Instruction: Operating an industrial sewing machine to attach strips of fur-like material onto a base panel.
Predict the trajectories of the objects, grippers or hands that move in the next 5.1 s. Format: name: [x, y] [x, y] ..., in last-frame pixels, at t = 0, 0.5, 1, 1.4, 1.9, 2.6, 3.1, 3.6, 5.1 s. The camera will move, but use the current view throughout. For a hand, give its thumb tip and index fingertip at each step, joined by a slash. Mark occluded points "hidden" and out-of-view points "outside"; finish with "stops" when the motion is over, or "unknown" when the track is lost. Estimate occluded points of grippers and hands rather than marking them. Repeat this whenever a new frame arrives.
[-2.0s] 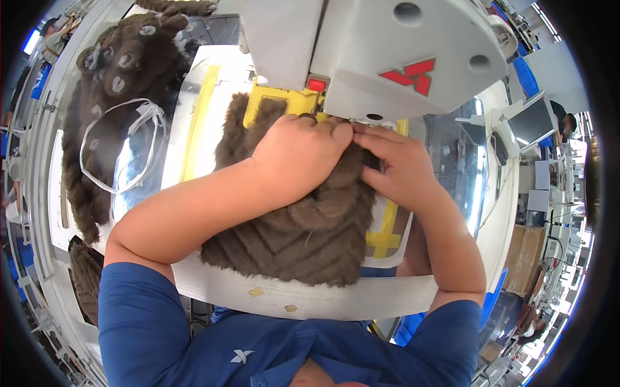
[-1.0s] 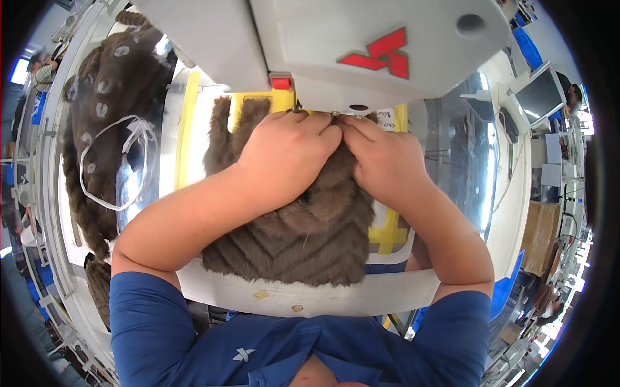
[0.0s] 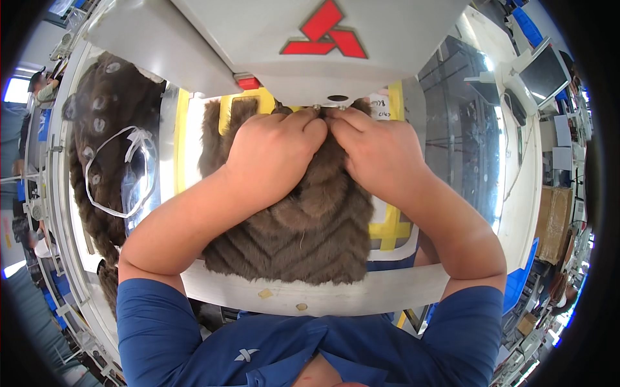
brown fur panel with looped handle: [291, 208] [296, 207] [294, 209] [293, 210] [295, 210] [295, 187] [289, 183] [284, 181] [294, 197]
left hand: [307, 141]/[307, 135] [311, 142]/[310, 137] [317, 147]/[319, 138] [314, 162]/[325, 143] [312, 164]/[326, 143] [309, 144]/[316, 130] [288, 139]/[309, 117] [273, 122]/[285, 104] [281, 148]/[306, 124]
right hand: [347, 141]/[340, 132] [353, 139]/[346, 134] [363, 138]/[340, 119] [365, 131]/[343, 116] [366, 119]/[346, 113] [360, 93]/[338, 87] [360, 102]/[337, 91] [341, 142]/[316, 124] [348, 163]/[327, 154]

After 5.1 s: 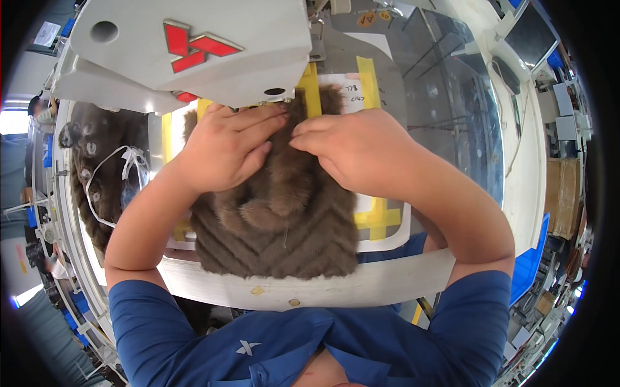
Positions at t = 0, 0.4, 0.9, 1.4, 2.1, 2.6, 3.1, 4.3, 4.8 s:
brown fur panel with looped handle: [274, 193] [266, 196] [279, 193] [329, 190] [344, 257] [457, 234] [556, 256] [497, 263] hidden
left hand: [258, 147]/[279, 121] [255, 147]/[276, 119] [263, 158]/[273, 134] [319, 218]/[315, 188] [330, 305]/[337, 271] [269, 220]/[268, 200] [263, 203]/[267, 185] unknown
right hand: [324, 154]/[303, 147] [318, 168]/[291, 157] outside [492, 210]/[489, 162] [384, 214]/[379, 191] [522, 229]/[535, 206] unknown

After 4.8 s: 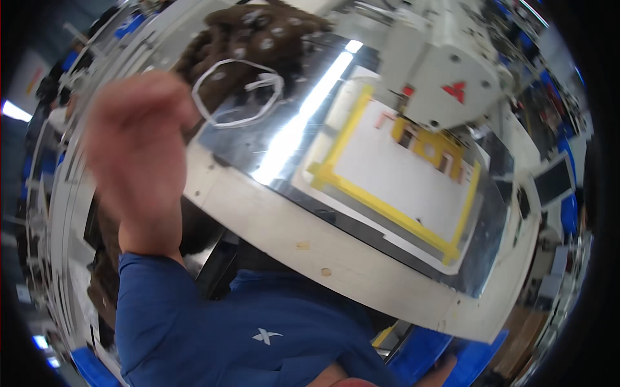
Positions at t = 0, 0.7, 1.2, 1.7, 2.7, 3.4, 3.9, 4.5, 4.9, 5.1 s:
brown fur panel with black straps: [108, 232] [108, 232] [130, 217] [135, 220] [100, 221] [72, 213] [366, 110] [445, 227] [450, 210] [386, 261]
left hand: [113, 137]/[158, 108] [141, 153]/[125, 153] [117, 177]/[119, 173] [130, 176]/[116, 178] [111, 177]/[116, 178] [50, 176]/[55, 169] [218, 83]/[217, 32] [383, 154]/[382, 122] [359, 164]/[323, 118] [360, 242]/[286, 190]
right hand: [469, 349]/[472, 349] [490, 246]/[489, 245] [480, 244]/[477, 245] [476, 246]/[474, 248] [141, 181]/[144, 158] [106, 186]/[120, 146] [419, 153]/[432, 135] [497, 281]/[506, 229] [499, 293]/[505, 208] [438, 312]/[465, 274]

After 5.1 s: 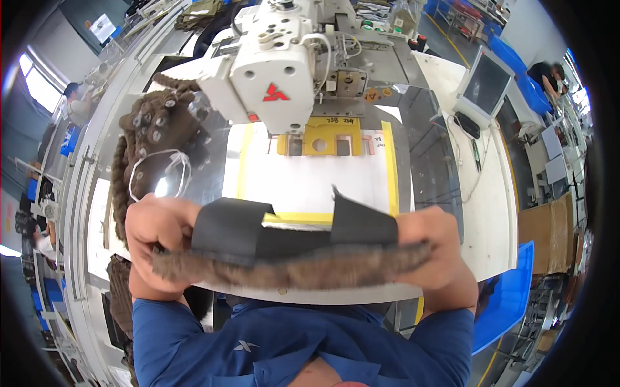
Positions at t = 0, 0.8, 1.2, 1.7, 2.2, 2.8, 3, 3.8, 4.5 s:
brown fur panel with black straps: [291, 264] [309, 255] [320, 244] [322, 221] [323, 225] [319, 208] stops
left hand: [206, 265]/[172, 249] [269, 166]/[275, 145] [269, 142]/[269, 131] [255, 145]/[250, 135] [279, 195]/[277, 177] [278, 167]/[277, 152] [281, 170]/[281, 155] [284, 169]/[283, 146] [270, 170]/[273, 153]
right hand: [378, 284]/[379, 241] [355, 183]/[346, 168] [384, 147]/[379, 139] [391, 139]/[400, 124] [379, 190]/[388, 169] [377, 166]/[378, 148] [383, 169]/[385, 149] [391, 166]/[391, 152] [372, 167]/[375, 143]

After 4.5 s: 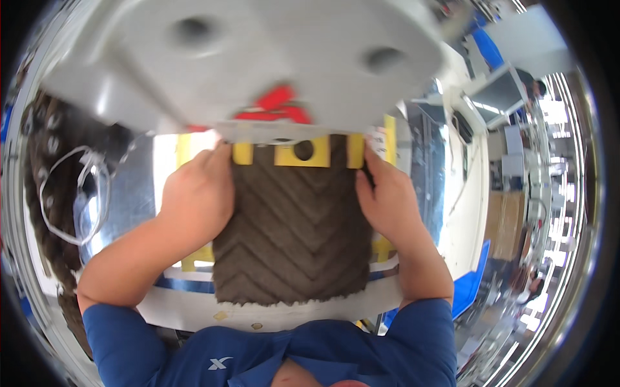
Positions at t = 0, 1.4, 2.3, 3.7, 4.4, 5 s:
braided brown fur strip: hidden hidden hidden [331, 238] [328, 271] [298, 332]
left hand: [219, 174]/[223, 146] [205, 154]/[198, 133] unknown
right hand: [362, 173]/[368, 139] [368, 169]/[370, 142] [362, 159]/[367, 129] [446, 246]/[454, 227] [343, 273]/[338, 244] [294, 341]/[281, 303]

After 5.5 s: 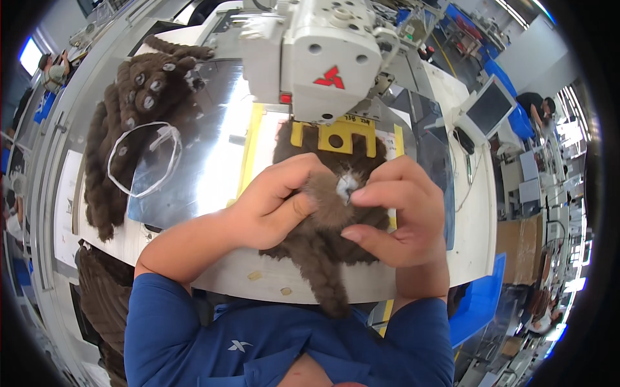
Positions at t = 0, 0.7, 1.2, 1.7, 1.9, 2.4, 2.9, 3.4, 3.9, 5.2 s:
braided brown fur strip: [315, 237] [326, 238] [329, 243] [334, 244] [336, 246] [330, 245] [340, 230] [343, 214] [332, 216] [329, 213]
left hand: [320, 202]/[329, 195] [317, 193]/[318, 196] [321, 198]/[322, 202] [327, 237]/[325, 216] [328, 235]/[322, 227] [308, 225]/[311, 220] [343, 224]/[340, 198] [321, 180]/[328, 171] [317, 175]/[328, 158] [301, 157]/[315, 137]
right hand: [348, 226]/[365, 180] [343, 215]/[348, 196] [346, 214]/[353, 204] [361, 218]/[365, 209] [358, 225]/[356, 213] [320, 232]/[338, 207] [349, 184]/[362, 184] [334, 135]/[337, 140] [316, 132]/[325, 124] [324, 132]/[331, 133]

